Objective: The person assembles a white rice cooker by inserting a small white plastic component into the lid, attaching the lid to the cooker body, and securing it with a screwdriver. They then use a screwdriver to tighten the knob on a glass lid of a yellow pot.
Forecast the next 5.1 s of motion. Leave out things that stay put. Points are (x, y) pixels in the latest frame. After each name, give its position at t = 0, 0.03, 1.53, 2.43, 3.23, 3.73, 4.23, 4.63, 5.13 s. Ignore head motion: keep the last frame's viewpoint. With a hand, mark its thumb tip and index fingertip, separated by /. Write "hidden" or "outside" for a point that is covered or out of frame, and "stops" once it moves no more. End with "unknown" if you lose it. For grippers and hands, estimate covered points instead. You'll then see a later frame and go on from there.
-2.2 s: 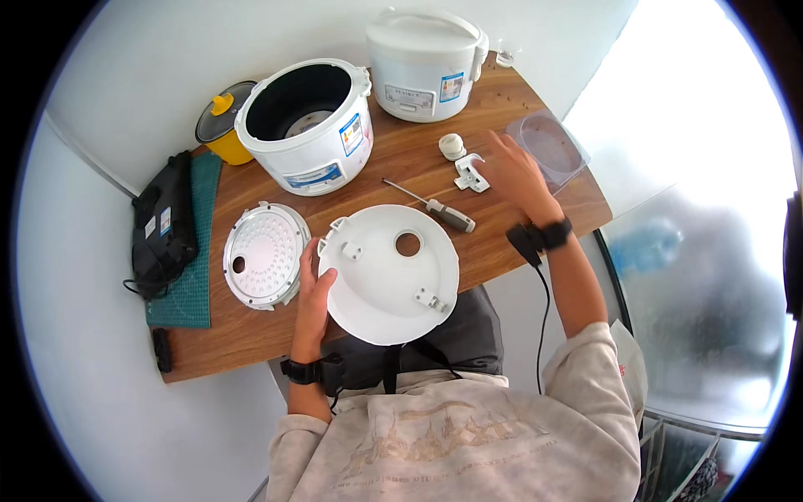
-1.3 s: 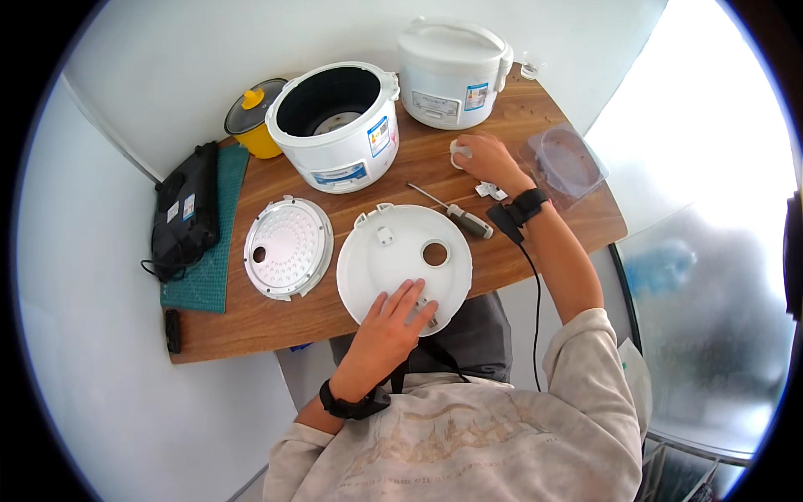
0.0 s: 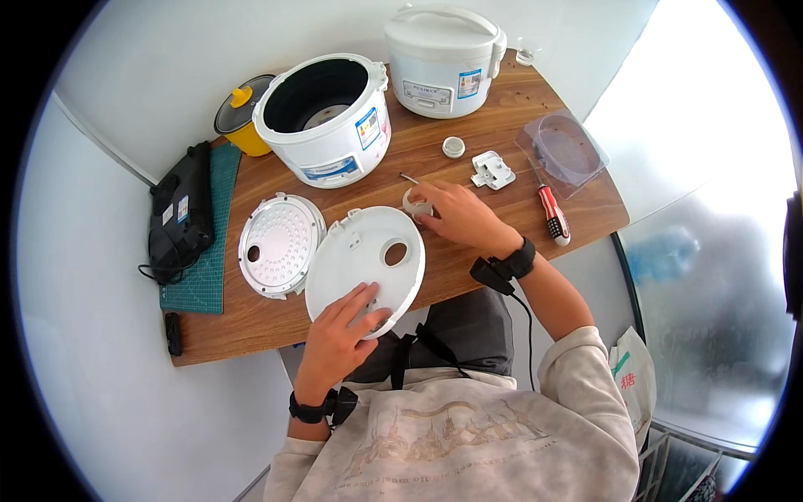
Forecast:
white rice cooker outer lid: (365, 271) (365, 272) (351, 256) stops
white steam valve cap: (453, 147) (453, 147) (448, 149) (507, 247) (526, 271) (512, 280) (529, 280) (522, 277) (517, 273)
white cylindrical steam valve body: (418, 203) (417, 204) (424, 211) (418, 213) (405, 289) (420, 296) (423, 303) (424, 295) (421, 287)
translucent white sealing ring: (415, 201) (415, 200) (397, 158) stops
left hand: (371, 338)/(386, 314) (370, 338)/(385, 315) (304, 283)/(305, 298) (419, 233)/(423, 199) (431, 308)/(418, 267) (445, 318)/(428, 276) (445, 317)/(432, 291) (445, 312)/(432, 285) (437, 311)/(431, 260)
right hand: (422, 214)/(420, 197) (423, 211)/(422, 195) (458, 158)/(446, 138) (479, 261)/(492, 226) (464, 306)/(464, 261) (453, 315)/(455, 277) (459, 321)/(461, 274) (455, 313)/(459, 273) (468, 287)/(457, 270)

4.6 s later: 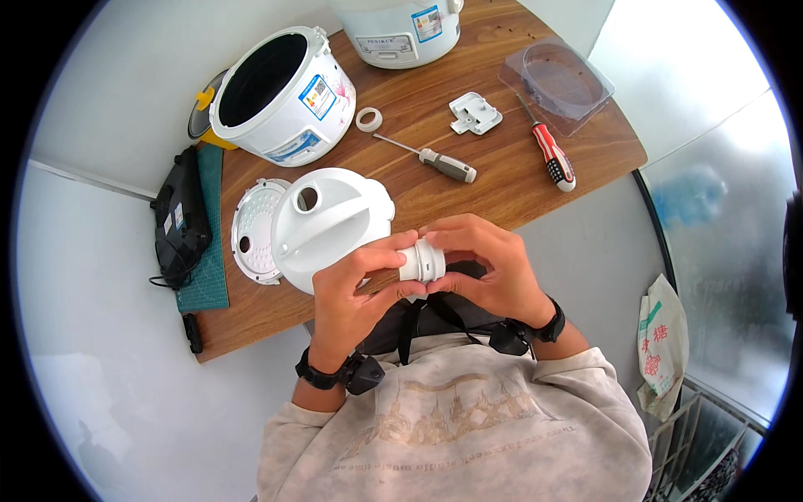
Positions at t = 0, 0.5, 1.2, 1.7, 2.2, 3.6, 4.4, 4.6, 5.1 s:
white steam valve cap: (432, 260) (428, 251) (391, 267) (389, 267) (390, 284) (334, 257) (316, 181) (315, 185) (315, 194)
white cylindrical steam valve body: (410, 262) (407, 254) (412, 257) (415, 263) (416, 277) (344, 248) hidden hidden hidden
left hand: (421, 284)/(398, 256) (414, 283)/(399, 227) (404, 286)/(399, 236) (402, 290)/(389, 239) (406, 309)/(393, 254) (345, 277)/(313, 237) (277, 278)/(272, 267) (278, 280)/(273, 268) (278, 285)/(271, 273)
right hand: (432, 285)/(428, 239) (438, 255)/(429, 234) (413, 266)/(401, 227) (414, 283)/(411, 248) (409, 293)/(423, 276) (345, 279)/(321, 243) (305, 191)/(325, 174) (305, 194)/(324, 176) (309, 188)/(313, 181)

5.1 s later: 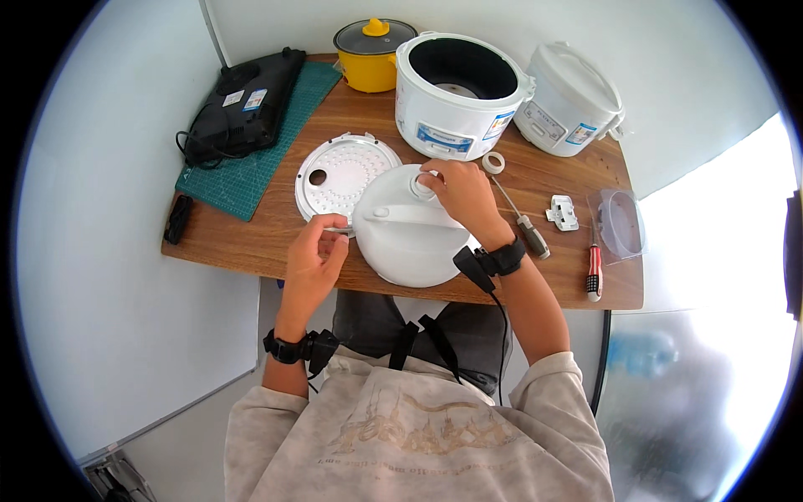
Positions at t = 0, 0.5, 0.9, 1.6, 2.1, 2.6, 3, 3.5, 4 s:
white rice cooker outer lid: (413, 226) (413, 226) (413, 226) (415, 229) (418, 228) (427, 230) (476, 236) (456, 254) (401, 261)
white steam valve cap: (423, 186) (424, 187) (425, 187) (425, 187) (428, 185) (444, 182) hidden hidden hidden
white cylindrical steam valve body: hidden hidden hidden hidden hidden hidden hidden (411, 237) (356, 248)
left hand: (344, 239)/(344, 224) (344, 241)/(345, 226) (363, 249)/(355, 228) (375, 258)/(357, 227) (371, 246)/(351, 215) (375, 238)/(372, 205) (417, 224)/(427, 177) (383, 215)/(392, 213) (335, 234)/(346, 223)
right hand: (424, 178)/(427, 175) (428, 177)/(427, 175) (424, 199)/(420, 177) (423, 196)/(423, 178) (427, 193)/(430, 179) (450, 234)/(449, 192) (491, 232)/(485, 211) (482, 282)/(459, 258) (490, 171)/(498, 157)

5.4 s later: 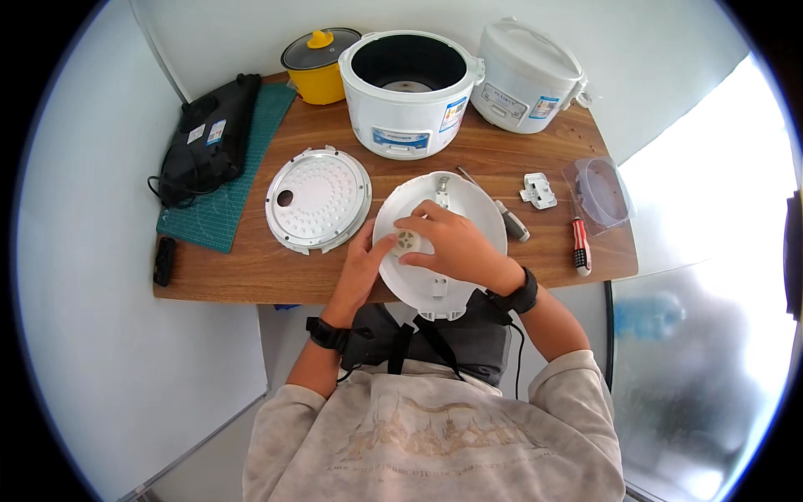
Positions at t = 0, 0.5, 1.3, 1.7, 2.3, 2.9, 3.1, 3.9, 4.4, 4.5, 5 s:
left hand: (393, 236)/(395, 219) (397, 242)/(395, 218) (399, 245)/(396, 220) (398, 245)/(395, 220) (405, 248)/(398, 221) (402, 250)/(398, 219) (400, 250)/(397, 219) (398, 249)/(395, 219) (396, 248)/(395, 220) (396, 247)/(395, 221) (393, 241)/(395, 219)
right hand: (410, 253)/(400, 226) (422, 240)/(414, 225) (418, 231)/(420, 230) (410, 229)/(415, 232) (413, 230)/(414, 225) (413, 229)/(417, 228) (412, 229)/(424, 232) (411, 233)/(414, 231) (407, 232)/(411, 227) (408, 232)/(411, 226) (429, 243)/(415, 229)

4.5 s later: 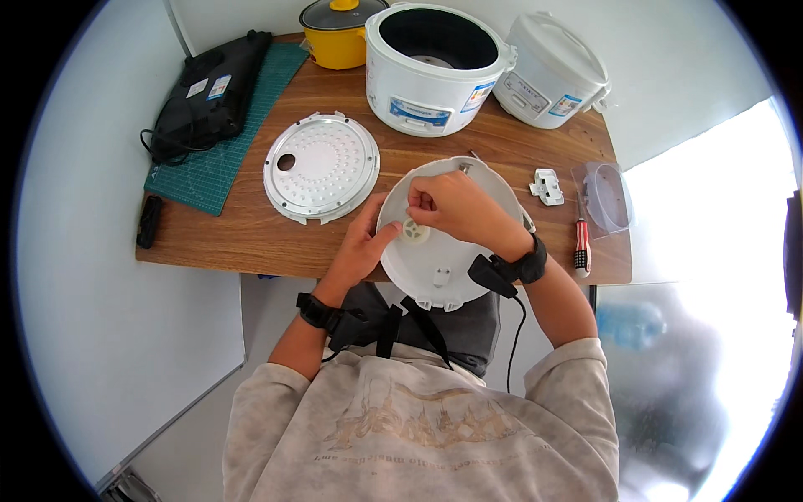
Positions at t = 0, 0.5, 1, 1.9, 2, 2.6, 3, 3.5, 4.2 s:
left hand: (399, 226)/(400, 198) (396, 219)/(400, 196) (401, 221)/(402, 198) (403, 224)/(405, 200) (403, 224)/(405, 201) (403, 226)/(406, 204) (404, 221)/(409, 204) (403, 224)/(411, 204) (411, 239)/(416, 206)
right hand: (415, 212)/(418, 206) (435, 226)/(422, 210) (433, 228)/(429, 212) (431, 247)/(422, 239) (429, 248)/(422, 238) (418, 241)/(416, 231) (418, 244)/(419, 238) (430, 226)/(430, 213) (411, 219)/(425, 220)

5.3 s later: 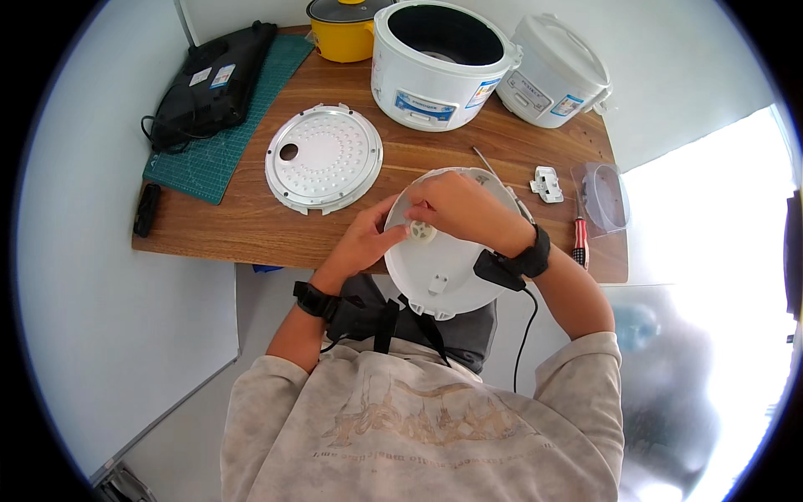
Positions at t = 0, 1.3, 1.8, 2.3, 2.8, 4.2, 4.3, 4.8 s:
right hand: (413, 214)/(421, 209) (422, 213)/(435, 218) (420, 213)/(433, 215) (434, 231)/(430, 215) (437, 238)/(433, 217) (438, 237)/(431, 216) (440, 234)/(432, 217) (441, 242)/(434, 227)

